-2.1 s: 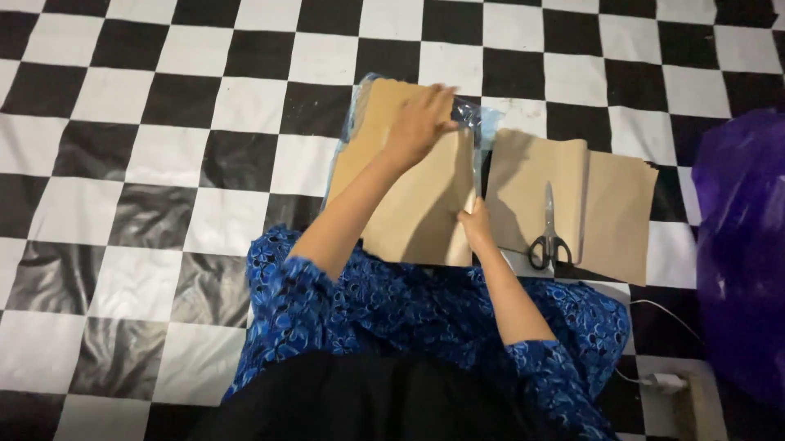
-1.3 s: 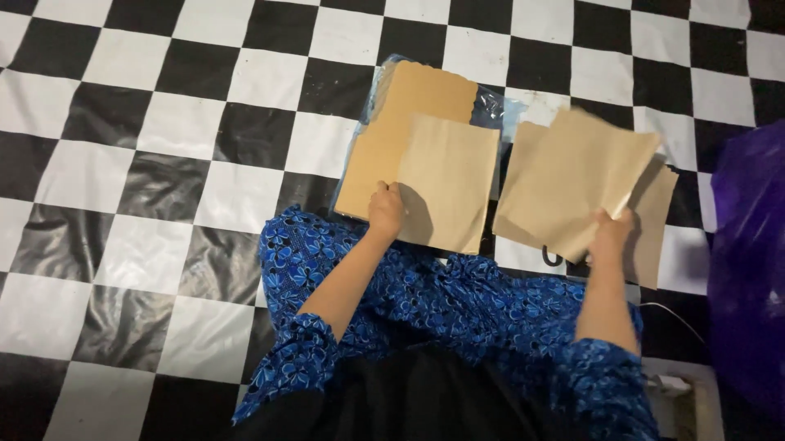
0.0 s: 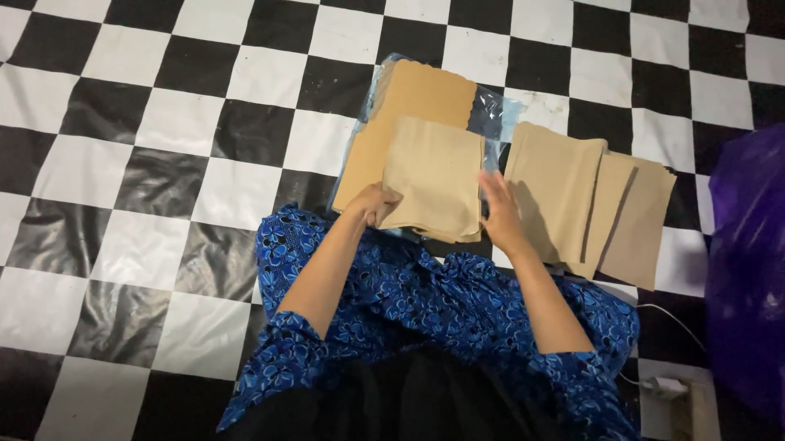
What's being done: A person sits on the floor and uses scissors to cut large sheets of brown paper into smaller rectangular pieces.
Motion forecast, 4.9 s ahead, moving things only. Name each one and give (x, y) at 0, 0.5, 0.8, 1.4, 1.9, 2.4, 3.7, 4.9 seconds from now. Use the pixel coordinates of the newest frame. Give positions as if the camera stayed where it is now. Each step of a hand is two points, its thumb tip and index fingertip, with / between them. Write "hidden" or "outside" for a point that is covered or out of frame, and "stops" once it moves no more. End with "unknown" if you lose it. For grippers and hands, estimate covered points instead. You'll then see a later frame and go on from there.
stack of glossy brown paper sheets: (433, 180) (430, 187) (425, 182) (438, 188) (441, 182) (450, 182) (447, 186) (432, 199)
left hand: (399, 205)/(392, 193) (402, 210)/(392, 197) (388, 202)/(377, 195) (389, 218)/(409, 210) (395, 170)/(391, 180) (403, 180)/(399, 178) (448, 181)/(447, 159) (415, 170)/(416, 166)
right hand: (481, 217)/(477, 181) (473, 199)/(477, 184) (483, 205)/(479, 178) (462, 225)/(462, 215) (464, 198)/(475, 194) (483, 193)/(491, 195) (491, 174)/(496, 175) (431, 202)/(448, 180)

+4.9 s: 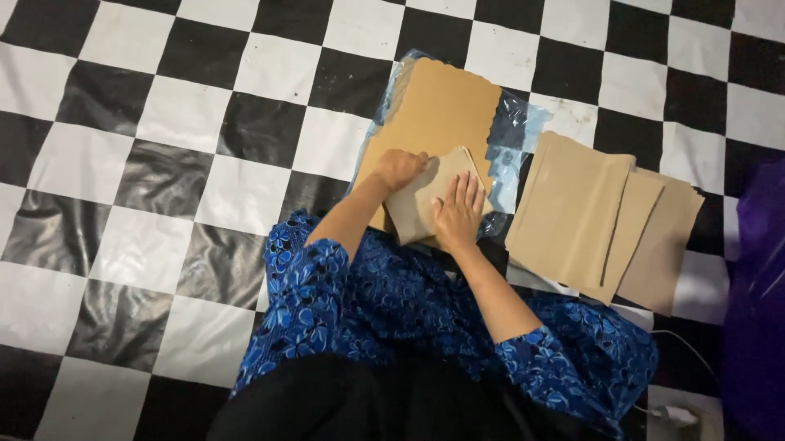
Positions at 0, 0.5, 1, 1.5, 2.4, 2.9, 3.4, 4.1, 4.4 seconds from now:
stack of glossy brown paper sheets: (437, 194) (443, 190) (438, 163) (432, 165) (424, 159) (429, 157) (438, 164) (432, 168) (438, 179)
left hand: (421, 162)/(422, 157) (422, 162)/(422, 157) (402, 154)/(403, 147) (433, 196)/(442, 173) (444, 217)/(437, 179) (430, 197)/(440, 177) (424, 183)/(409, 155) (421, 181)/(406, 173) (419, 195)/(407, 189)
right hand: (435, 198)/(455, 175) (409, 242)/(401, 224) (433, 213)/(442, 186) (434, 211)/(437, 183) (468, 161)/(465, 130) (449, 213)/(443, 183) (452, 202)/(460, 195) (551, 220)/(547, 213) (579, 243)/(599, 240)

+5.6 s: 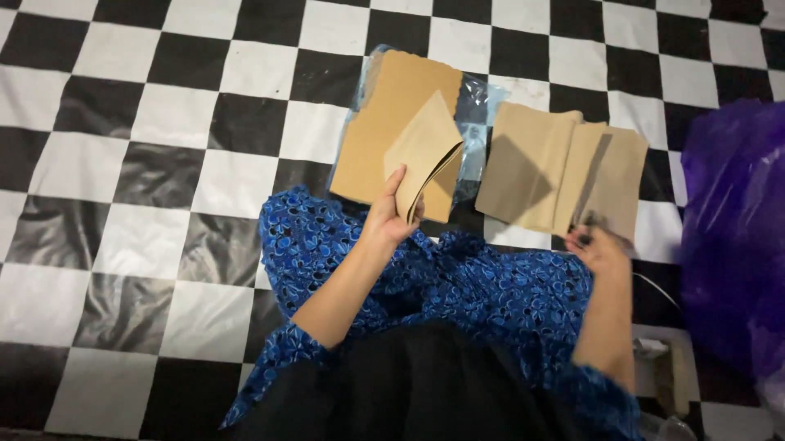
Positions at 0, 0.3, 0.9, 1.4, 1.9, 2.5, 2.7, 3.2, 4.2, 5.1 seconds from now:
black-handled scissors: (586, 216) (566, 232) (475, 249) (485, 246) (465, 249) (467, 239) (472, 234) (475, 234) (484, 238) (499, 238)
stack of glossy brown paper sheets: (424, 153) (426, 147) (412, 146) (399, 134) (386, 132) (390, 134) (390, 131) (383, 133) (399, 139) (428, 141)
left hand: (403, 167)/(407, 177) (404, 163)/(408, 174) (391, 164)/(399, 172) (380, 157)/(378, 160) (365, 152)/(365, 159) (370, 155)/(369, 164) (369, 155)/(365, 158) (373, 161)/(364, 161) (395, 170)/(385, 167) (411, 172)/(392, 137)
right hand: (583, 222)/(580, 228) (605, 267)/(524, 242) (534, 287)/(442, 287) (548, 274)/(451, 283) (533, 273)/(436, 295) (529, 257)/(433, 284) (534, 256)/(440, 282) (537, 263)/(447, 280) (527, 277)/(460, 288) (531, 281)/(476, 283)

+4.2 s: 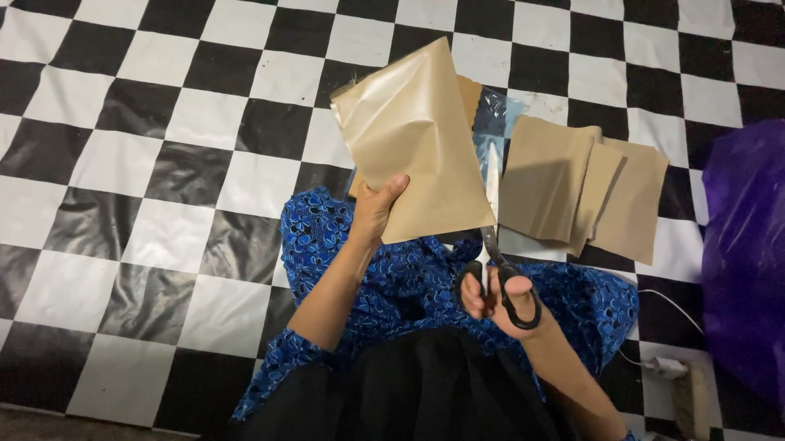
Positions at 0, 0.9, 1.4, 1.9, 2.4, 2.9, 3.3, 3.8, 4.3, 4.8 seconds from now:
black-handled scissors: (493, 243) (508, 244) (505, 246) (503, 246) (506, 240) (509, 230) (508, 224) (514, 221) (521, 216) (531, 212)
stack of glossy brown paper sheets: (412, 145) (440, 146) (442, 164) (442, 166) (446, 173) (451, 184) (448, 186) (453, 198) (463, 205) (472, 211)
left hand: (408, 174)/(398, 171) (423, 176)/(405, 142) (400, 140)/(403, 131) (398, 141)/(402, 136) (406, 150)/(411, 150) (410, 152)/(414, 157) (409, 161)/(415, 160) (417, 171)/(424, 169) (425, 174)/(431, 173) (432, 177)/(439, 178)
right hand: (534, 282)/(468, 292) (538, 286)/(484, 288) (543, 294)/(473, 289) (533, 283)/(479, 292) (532, 268)/(471, 278) (533, 265)/(473, 276) (537, 255)/(474, 276) (553, 248)/(481, 277) (546, 255)/(483, 217) (554, 247)/(491, 232)

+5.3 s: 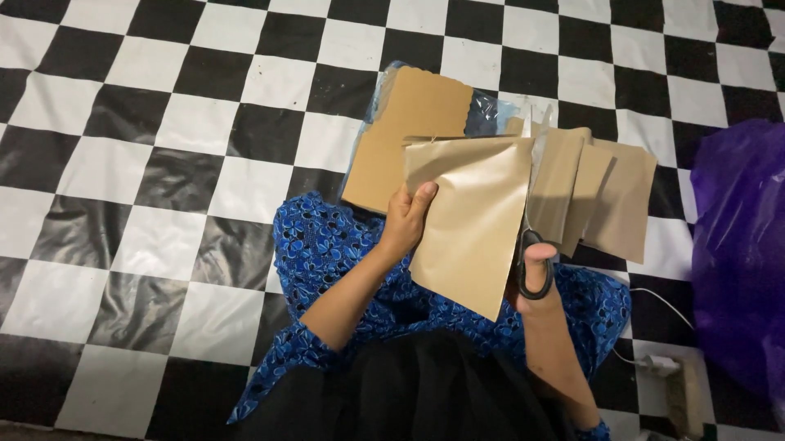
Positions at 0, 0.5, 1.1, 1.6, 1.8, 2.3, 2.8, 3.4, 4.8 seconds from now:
black-handled scissors: (527, 211) (539, 197) (512, 201) stops
stack of glossy brown paper sheets: (469, 220) (458, 183) (431, 155) (425, 148) (422, 143) (424, 155) (422, 156) (405, 136) (425, 129)
small glossy brown paper sheets: hidden hidden hidden hidden hidden hidden (433, 173) (465, 165) (435, 184)
left hand: (430, 186)/(437, 189) (418, 172)/(421, 176) (411, 152)/(404, 155) (402, 171)/(399, 161) (402, 170)/(396, 155) (398, 175)/(394, 162) (400, 175)/(394, 166) (418, 171)/(409, 161) (408, 190)/(402, 181)
right hand: (551, 238)/(490, 208) (523, 218)/(533, 227) (455, 190)/(461, 186) (455, 183)/(463, 173) (457, 180)/(458, 172) (458, 190)/(463, 184) (449, 185)/(461, 177) (474, 186)/(479, 179) (461, 186)/(463, 194)

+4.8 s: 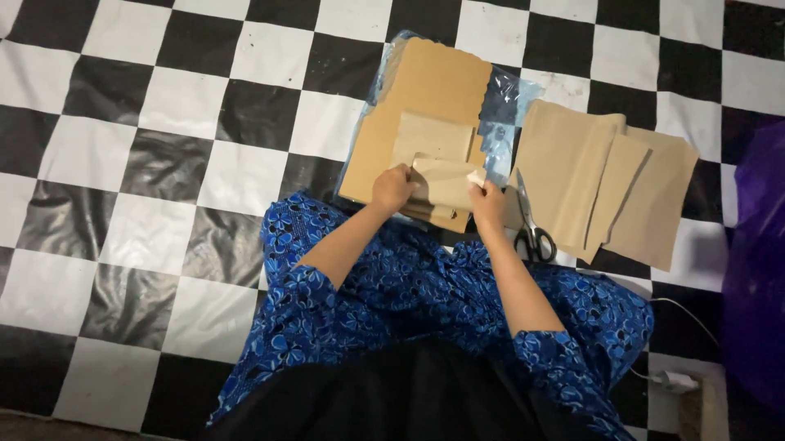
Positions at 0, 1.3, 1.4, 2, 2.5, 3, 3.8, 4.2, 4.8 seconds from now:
small glossy brown paper sheets: (444, 183) (493, 206) (494, 207) (490, 198) (478, 190) (474, 189) (455, 200) (417, 177) (399, 171)
left hand: (415, 189)/(408, 178) (456, 214)/(475, 180) (458, 214)/(475, 182) (457, 191)/(464, 181) (442, 184)/(449, 179) (438, 181)/(439, 172) (423, 193)/(427, 188) (398, 189)/(403, 190) (385, 184)/(391, 185)
right hand: (472, 187)/(475, 194) (509, 180)/(519, 161) (510, 177)/(518, 158) (505, 190)/(509, 175) (482, 219)/(479, 215) (474, 226)/(474, 234) (487, 217)/(499, 180) (529, 230)/(533, 223) (504, 242)/(500, 250)

